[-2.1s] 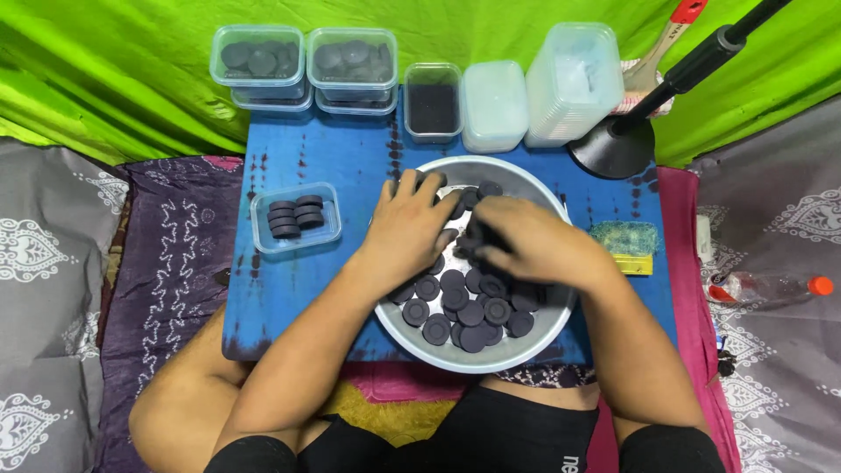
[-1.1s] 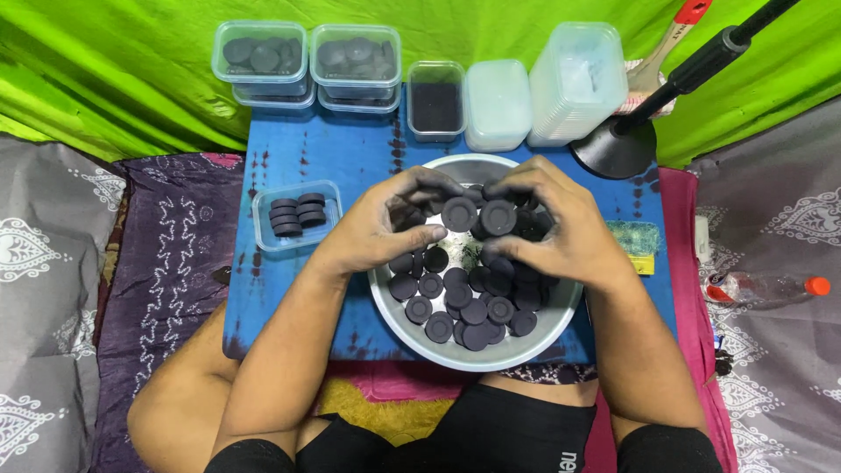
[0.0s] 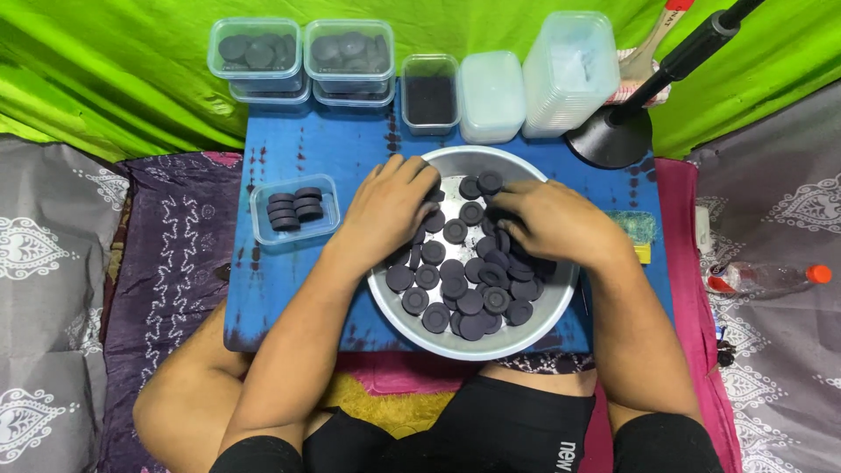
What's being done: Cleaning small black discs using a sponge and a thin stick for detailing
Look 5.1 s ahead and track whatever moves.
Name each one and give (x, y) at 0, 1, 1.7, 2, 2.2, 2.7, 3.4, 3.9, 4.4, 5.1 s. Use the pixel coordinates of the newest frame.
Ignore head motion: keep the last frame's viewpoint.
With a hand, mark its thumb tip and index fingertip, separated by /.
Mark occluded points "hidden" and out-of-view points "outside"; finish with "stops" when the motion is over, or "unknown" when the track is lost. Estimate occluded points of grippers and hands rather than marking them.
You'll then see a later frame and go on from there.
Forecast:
small black disc: hidden hidden (471, 224) (475, 210) (476, 210) (476, 214) (484, 195) hidden hidden (478, 193)
left hand: (426, 211)/(434, 179) (445, 222)/(440, 185) (453, 227)/(452, 171) (452, 224)/(451, 165) (453, 228)/(450, 168) (454, 234)/(446, 185) (447, 207)/(452, 185) (436, 208)/(424, 208) (435, 208)/(440, 195) (321, 228)/(303, 166)
right hand: (504, 225)/(492, 210) (487, 258)/(470, 226) (479, 239)/(465, 201) (478, 232)/(473, 187) (479, 231)/(476, 185) (481, 234)/(480, 191) (473, 225)/(469, 180) (470, 215)/(481, 203) (479, 220)/(484, 192) (478, 211)/(475, 172)

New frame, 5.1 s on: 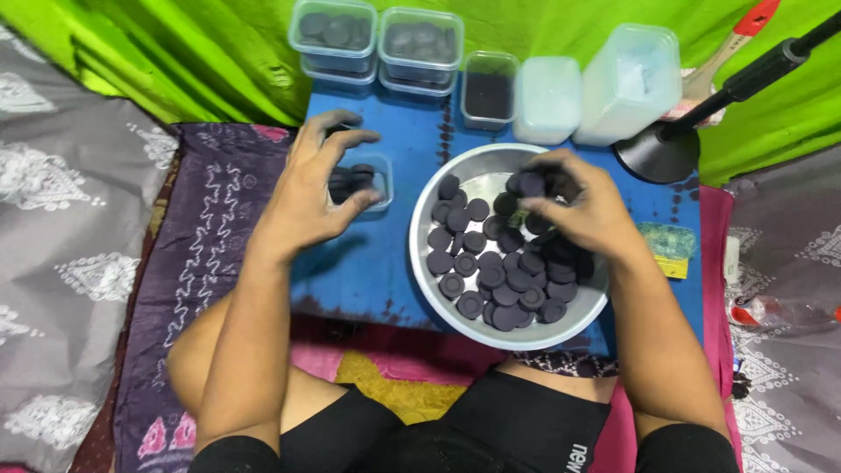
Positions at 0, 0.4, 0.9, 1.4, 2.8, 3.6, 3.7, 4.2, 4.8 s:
small clear plastic tub of discs: (356, 185) (348, 185) (350, 218) (358, 231) (357, 234) (354, 233) (354, 230) (349, 206) (350, 206)
small black disc: (530, 185) (500, 180) (419, 195) (374, 198) hidden hidden hidden hidden hidden
left hand: (384, 196)/(378, 135) (359, 227)/(338, 136) (364, 261)/(337, 182) (372, 267)/(346, 213) (369, 262)/(344, 216) (367, 263)/(337, 207) (367, 263)/(336, 204) (354, 242)/(323, 170) (433, 278)/(419, 276)
right hand: (527, 203)/(530, 165) (510, 193)/(507, 154) (423, 198)/(420, 172) (378, 208)/(375, 193) (397, 217)/(375, 197) (382, 213)/(373, 198) (386, 219)/(380, 202) (532, 295)/(530, 277) (615, 293)/(599, 300)

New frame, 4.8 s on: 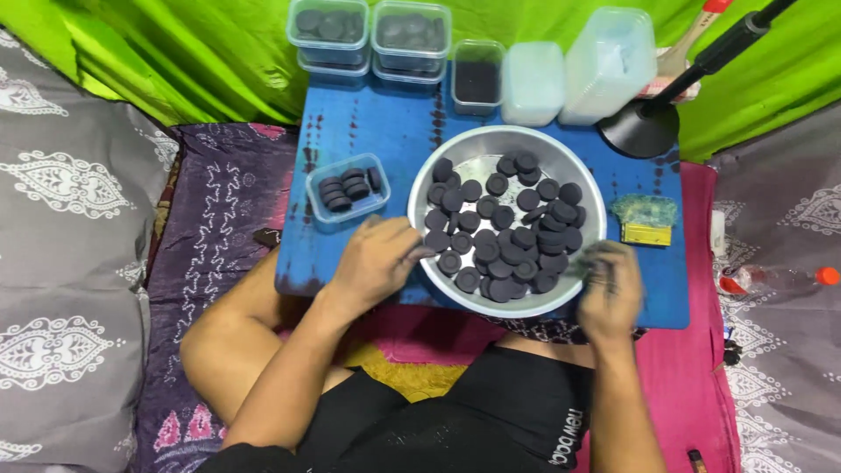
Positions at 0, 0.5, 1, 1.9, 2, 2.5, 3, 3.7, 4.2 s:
left hand: (431, 250)/(417, 250) (461, 233)/(465, 210) (388, 180)/(384, 174) (372, 193)/(365, 169) (373, 194)/(367, 165) (378, 189)/(367, 156) (502, 284)/(513, 258) (510, 273)/(526, 258) (505, 273)/(526, 255)
right hand: (601, 257)/(586, 266) (575, 265)/(559, 262) stops

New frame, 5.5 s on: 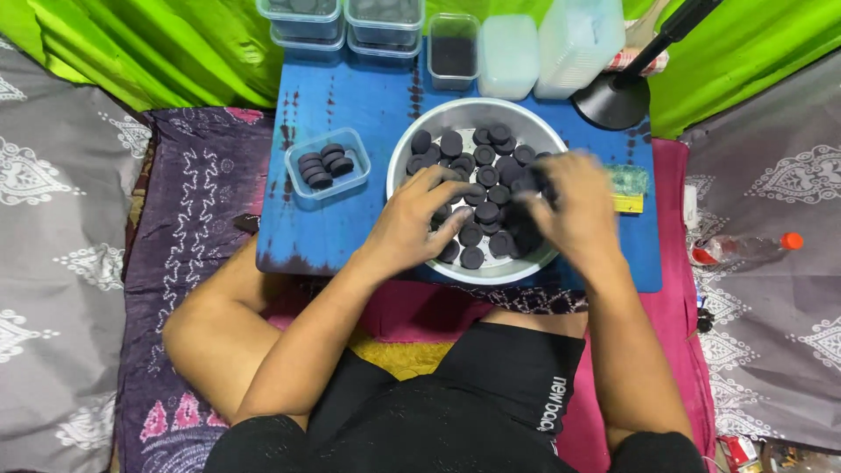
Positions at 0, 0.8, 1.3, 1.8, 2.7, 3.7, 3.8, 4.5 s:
thin red-brown detailing stick: (577, 150) (577, 150) (584, 189) (584, 193) (582, 118) (592, 145) stops
small black disc: hidden (496, 188) (494, 120) (475, 115) (480, 118) (489, 120) stops
left hand: (468, 216)/(475, 192) (495, 214)/(497, 168) (486, 141)/(491, 95) (469, 130)/(481, 93) (475, 135)/(482, 98) (491, 126)/(503, 102) stops
right hand: (523, 197)/(534, 165) (579, 198)/(581, 193) (587, 232)/(607, 224) (589, 229)/(596, 221) (590, 112)/(590, 116) (529, 130)/(519, 132) (532, 124)/(523, 125) (529, 127)/(521, 132)

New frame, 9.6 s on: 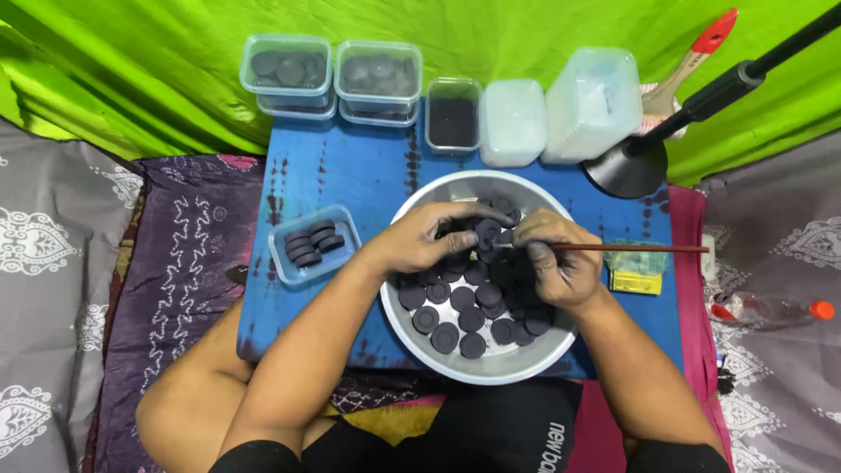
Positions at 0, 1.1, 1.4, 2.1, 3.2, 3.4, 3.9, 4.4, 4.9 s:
thin red-brown detailing stick: (601, 247) (600, 271) (599, 272) (598, 267) (593, 281) (593, 281) hidden hidden hidden
green and yellow sponge: (636, 268) (636, 268) (636, 268) (636, 268) (631, 277) (637, 264) (592, 226) (527, 205) (523, 218)
small black disc: (488, 234) (489, 235) (489, 237) (486, 230) (478, 226) (477, 223) (476, 212) (480, 212) (483, 214)
left hand: (484, 234)/(511, 215) (485, 234)/(510, 218) (485, 233)/(513, 217) (485, 230)/(513, 213) (477, 233)/(494, 206) (467, 226)/(492, 200) (471, 224)/(487, 187) (478, 231)/(482, 192) (489, 229)/(486, 191)
right hand: (532, 243)/(517, 245) (534, 251)/(519, 241) (534, 252)/(522, 246) (532, 262)/(518, 256) (608, 308)/(634, 257) (614, 289)/(641, 249) (562, 253)/(597, 210) (512, 218)/(536, 186) (508, 232)/(533, 204)

